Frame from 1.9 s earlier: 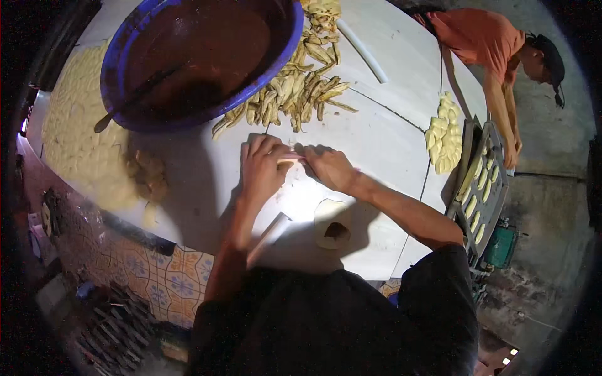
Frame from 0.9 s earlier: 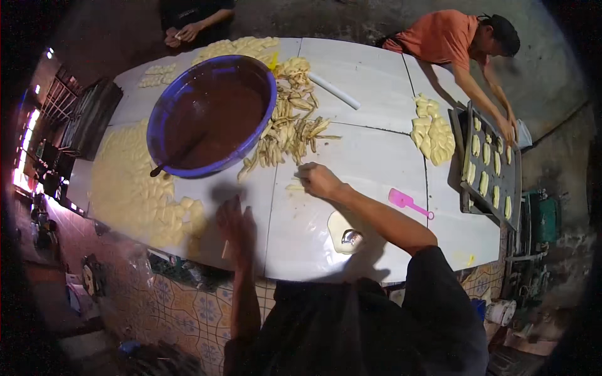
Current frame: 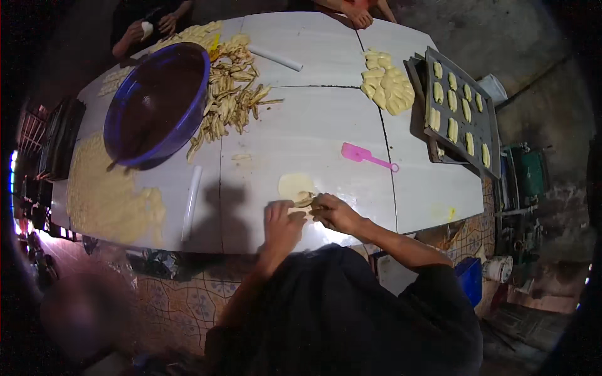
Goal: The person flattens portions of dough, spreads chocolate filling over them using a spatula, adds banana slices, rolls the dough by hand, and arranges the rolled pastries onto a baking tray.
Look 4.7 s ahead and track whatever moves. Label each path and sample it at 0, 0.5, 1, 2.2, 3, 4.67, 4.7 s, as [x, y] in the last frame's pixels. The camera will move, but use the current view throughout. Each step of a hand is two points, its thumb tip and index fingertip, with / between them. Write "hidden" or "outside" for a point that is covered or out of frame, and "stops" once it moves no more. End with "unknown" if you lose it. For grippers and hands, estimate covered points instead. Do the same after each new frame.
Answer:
white pipe rolling pin: [191, 203] [191, 203] [191, 203] [191, 203] [191, 203] [264, 202] [275, 209]
pale dough portion: [297, 194] [295, 189] [288, 181] [296, 238] hidden [301, 235] [301, 235]
pale dough portion: hidden hidden hidden hidden [176, 177] [286, 192] [286, 192]
left hand: [304, 218]/[303, 208] [295, 207]/[295, 195] [288, 185]/[266, 170] [229, 243]/[222, 231] [166, 211]/[142, 191] [228, 220]/[222, 207] [238, 220]/[236, 206]
right hand: [319, 214]/[312, 210] [313, 199]/[304, 188] [292, 183]/[297, 159] [269, 225]/[254, 205] [176, 168]/[179, 162] [307, 208]/[303, 186] [305, 208]/[301, 186]

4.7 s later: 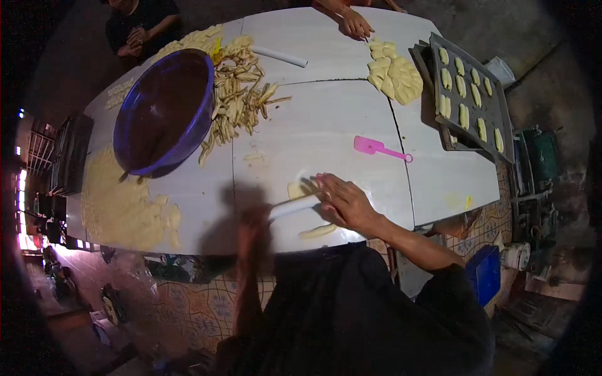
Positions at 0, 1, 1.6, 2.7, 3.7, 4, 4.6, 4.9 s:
pink plastic spatula: [377, 148] [377, 148] [198, 112] [284, 150] [375, 156] stops
white pipe rolling pin: [292, 206] [315, 160] [225, 229] [222, 227] [218, 214] [209, 201] stops
pale dough portion: [299, 191] [299, 191] [299, 191] [299, 191] [299, 191] [299, 191] [308, 184] [308, 179]
banana slice: [254, 157] [254, 157] [254, 157] [254, 157] [254, 157] [263, 169] [306, 191] hidden
left hand: [256, 219]/[253, 204] [306, 136]/[285, 111] [233, 228]/[223, 214] [231, 226]/[220, 209] [227, 209]/[215, 192] [233, 196]/[227, 181] [301, 195]/[302, 189] [303, 193]/[304, 188]
right hand: [322, 204]/[317, 182] [361, 138]/[364, 128] [217, 106]/[203, 105] [292, 142]/[285, 148] [284, 160]/[278, 148] [273, 172]/[264, 162] [315, 199]/[312, 194] [322, 190]/[316, 185]

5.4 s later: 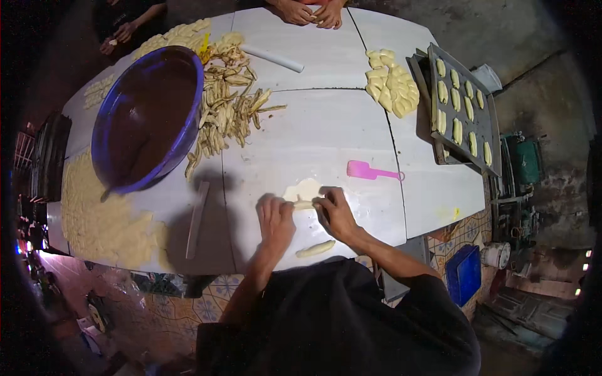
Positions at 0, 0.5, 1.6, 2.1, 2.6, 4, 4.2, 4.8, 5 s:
metal baking tray: [407, 266] [407, 266] [407, 266] [407, 266] [407, 266] [397, 267] [409, 295] [485, 207] [494, 141]
pale dough portion: [315, 249] [315, 249] hidden [448, 150] hidden hidden [463, 123] [463, 123] hidden
pale dough portion: [304, 198] [298, 182] hidden [452, 150] hidden hidden [467, 125] [467, 125] hidden
left hand: [293, 211]/[293, 200] [286, 163]/[271, 137] [289, 246]/[280, 229] [320, 203]/[312, 196] [372, 222]/[356, 210] [408, 216]/[430, 198] [414, 228]/[427, 203] [427, 238]/[436, 226] [398, 245]/[406, 234]
right hand: [317, 206]/[316, 194] [315, 141]/[311, 129] [304, 248]/[296, 239] [462, 153]/[459, 143] [480, 132]/[486, 131] [368, 291]/[367, 290] [381, 331]/[381, 329] [444, 280]/[444, 279] [475, 195]/[479, 192]

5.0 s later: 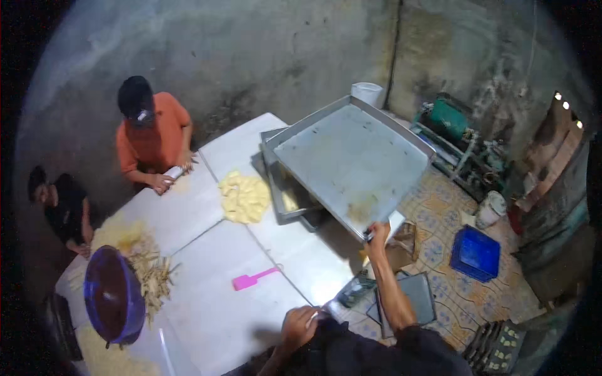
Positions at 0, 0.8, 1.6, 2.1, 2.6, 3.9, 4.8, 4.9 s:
metal baking tray: [353, 164] [305, 159] stops
pale dough portion: hidden hidden hidden hidden hidden [213, 339] [228, 325] [221, 332]
left hand: [314, 317]/[317, 305] [251, 338]/[249, 333] [199, 363]/[193, 358] [199, 360]/[191, 355] outside [209, 338]/[208, 333] [237, 338]/[212, 326] [199, 349]/[180, 345]
right hand: [371, 223]/[377, 215] [342, 246]/[344, 237] [242, 353]/[225, 341] [234, 331]/[224, 319] [165, 357]/[161, 352] [210, 335]/[202, 325] [245, 330]/[234, 319] [242, 329]/[233, 319]

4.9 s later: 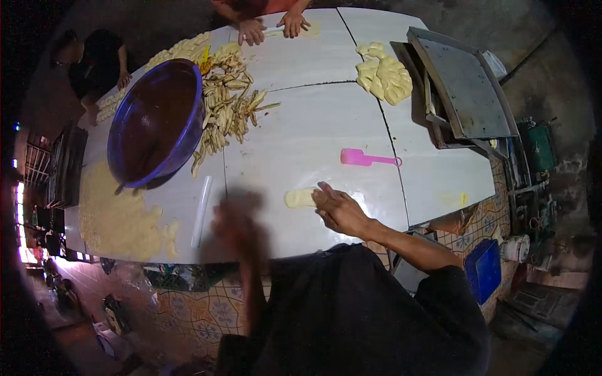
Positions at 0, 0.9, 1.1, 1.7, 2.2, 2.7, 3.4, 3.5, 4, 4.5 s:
pink plastic spatula: [365, 159] [365, 159] [365, 159] [327, 151] [199, 106] [210, 124] [329, 209] [341, 214] [387, 161] [387, 161]
white pipe rolling pin: [200, 211] [310, 193] [303, 165] [229, 223] [225, 226] [224, 226] [216, 227] [217, 231] [221, 231] [221, 228]
left hand: [255, 207]/[234, 195] [298, 192]/[286, 170] [288, 130]/[270, 112] [249, 213]/[238, 191] [234, 224]/[229, 216] [232, 226]/[226, 216] [221, 222]/[213, 208] [219, 228]/[211, 217] [227, 228]/[217, 214] [229, 224]/[217, 211]
right hand: [328, 207]/[323, 191] [328, 189]/[327, 176] [326, 151]/[328, 141] [345, 146]/[349, 143] [200, 131]/[199, 128] [221, 116]/[216, 124] [345, 223]/[340, 214] [354, 214]/[345, 211] [266, 140]/[266, 134] [282, 127]/[277, 123]

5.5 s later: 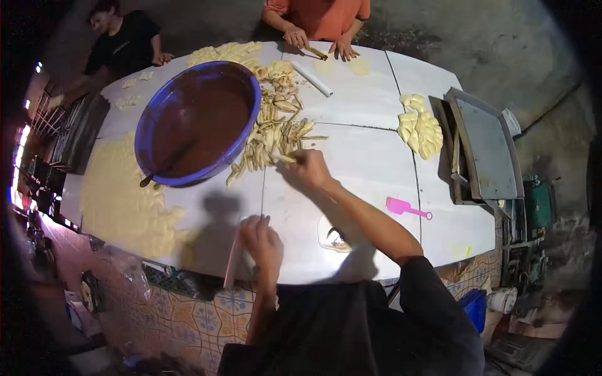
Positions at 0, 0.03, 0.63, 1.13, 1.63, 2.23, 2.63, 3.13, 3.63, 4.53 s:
pale dough portion: [335, 234] [335, 234] [331, 229] [333, 227] [333, 224] [332, 206] [338, 266] [329, 268] hidden hidden
pale dough portion: hidden hidden hidden hidden hidden hidden hidden hidden [202, 240] [329, 246]
banana slice: [285, 159] [287, 161] [328, 235] hidden hidden hidden hidden hidden hidden hidden
left hand: [265, 228]/[264, 218] [267, 226]/[267, 216] [320, 231]/[322, 226] [319, 226]/[321, 219] [320, 235]/[316, 223] [324, 214]/[325, 190] [324, 274]/[327, 251] [209, 274]/[196, 261] [194, 253]/[176, 243] [333, 246]/[327, 219]
right hand: [289, 166]/[291, 160] [291, 166]/[293, 159] [335, 237]/[333, 230] [347, 228]/[341, 220] [349, 231]/[351, 219] [339, 211]/[339, 197] [351, 251]/[346, 234] [276, 252]/[266, 246] [200, 246]/[195, 237] [332, 249]/[329, 228]

